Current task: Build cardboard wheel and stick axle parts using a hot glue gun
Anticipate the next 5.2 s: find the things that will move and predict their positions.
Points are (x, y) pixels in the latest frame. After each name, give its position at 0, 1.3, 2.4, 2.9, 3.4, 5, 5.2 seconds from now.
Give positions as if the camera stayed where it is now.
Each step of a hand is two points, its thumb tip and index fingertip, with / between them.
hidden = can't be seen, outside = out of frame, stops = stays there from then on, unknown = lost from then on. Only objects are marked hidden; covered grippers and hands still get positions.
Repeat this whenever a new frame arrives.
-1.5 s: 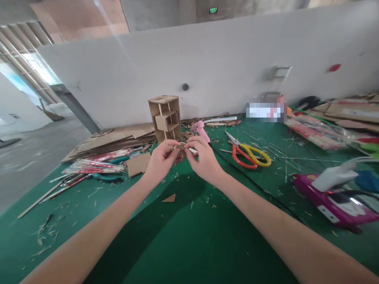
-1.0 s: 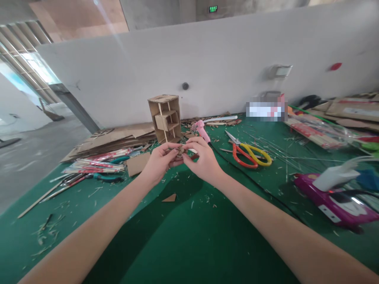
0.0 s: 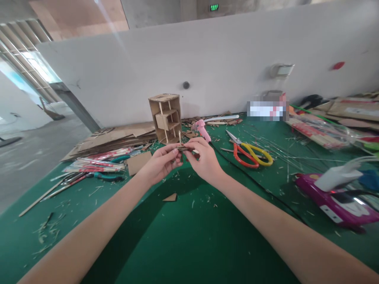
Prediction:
cardboard wheel on stick axle: (183, 148) (180, 144) (174, 143) (174, 147) (173, 146) stops
pink hot glue gun: (202, 129) (202, 129) (201, 128) (215, 125) (209, 134) (193, 155) (193, 156)
left hand: (180, 151)/(183, 146) (179, 149)/(180, 149) (173, 148)/(173, 150) (175, 148)/(173, 152) (172, 149)/(171, 150) stops
right hand: (187, 152)/(182, 149) (185, 151)/(183, 146) (200, 134)/(202, 134) (205, 132)/(208, 132) (203, 143)/(203, 145) (191, 163)/(191, 163) (190, 162)/(192, 164)

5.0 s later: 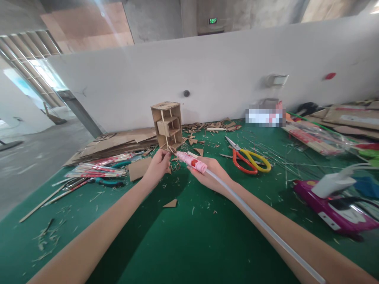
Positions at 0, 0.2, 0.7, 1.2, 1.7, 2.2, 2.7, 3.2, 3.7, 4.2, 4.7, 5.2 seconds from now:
left hand: (172, 152)/(169, 157) (173, 152)/(169, 157) (173, 151)/(168, 159) (173, 151)/(169, 158) (172, 151)/(168, 157) (171, 149)/(168, 158) stops
right hand: (191, 169)/(192, 169) (190, 168)/(192, 170) (190, 167)/(196, 171) (191, 168)/(195, 171) (191, 169)/(195, 170) (191, 168)/(198, 172) (191, 169)/(198, 172) (191, 168)/(199, 173) (191, 168)/(198, 173) (192, 168)/(199, 172) stops

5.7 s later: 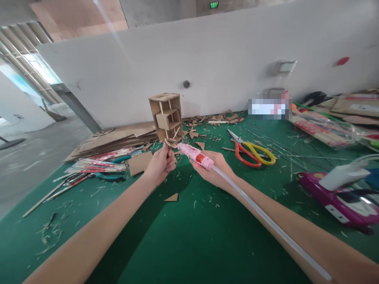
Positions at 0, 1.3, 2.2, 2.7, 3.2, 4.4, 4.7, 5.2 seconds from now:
left hand: (167, 140)/(170, 156) (168, 140)/(167, 159) (170, 142)/(165, 160) (168, 141)/(167, 159) (168, 140)/(169, 157) (172, 143)/(172, 155) (173, 144)/(171, 154) (174, 146)/(173, 152)

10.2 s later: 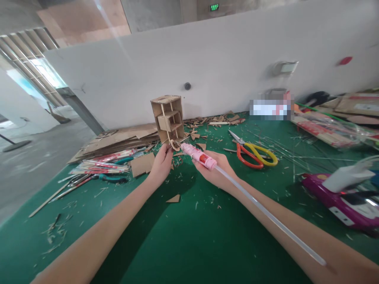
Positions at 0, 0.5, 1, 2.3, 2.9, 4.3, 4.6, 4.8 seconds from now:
cardboard wheel on stick axle: (175, 145) (177, 146) (177, 145) (176, 143) (174, 143) hidden (172, 148) (191, 157)
pink hot glue gun: (200, 156) (199, 157) (199, 156) (199, 158) (198, 158) (208, 144) (215, 137) (213, 136)
right hand: (196, 161)/(206, 167) (196, 162)/(205, 167) (195, 161)/(205, 167) (195, 164)/(204, 168) (196, 163)/(205, 169) (203, 149)/(203, 150) (215, 144)/(213, 144) (212, 142)/(214, 143)

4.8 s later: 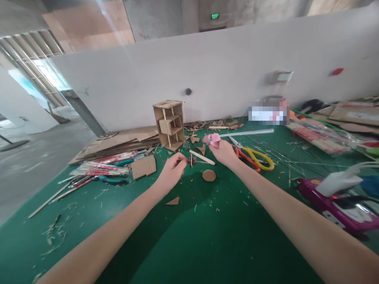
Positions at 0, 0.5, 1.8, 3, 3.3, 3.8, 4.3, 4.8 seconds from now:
cardboard wheel on stick axle: (191, 160) (187, 157) (184, 155) (185, 158) (186, 160) (186, 160) (187, 161) (188, 158)
left hand: (188, 160)/(187, 166) (183, 159)/(183, 160) (182, 154)/(182, 154) (183, 159)/(184, 156) (184, 163)/(185, 157) (184, 163)/(186, 158) (185, 163)/(185, 158) (184, 160)/(184, 155)
right hand: (212, 146)/(213, 147) (212, 151)/(218, 153) (198, 157)/(196, 159) (200, 159)/(197, 163) (199, 159)/(196, 164) (199, 161)/(196, 165) (201, 161)/(197, 164) (201, 159)/(199, 161)

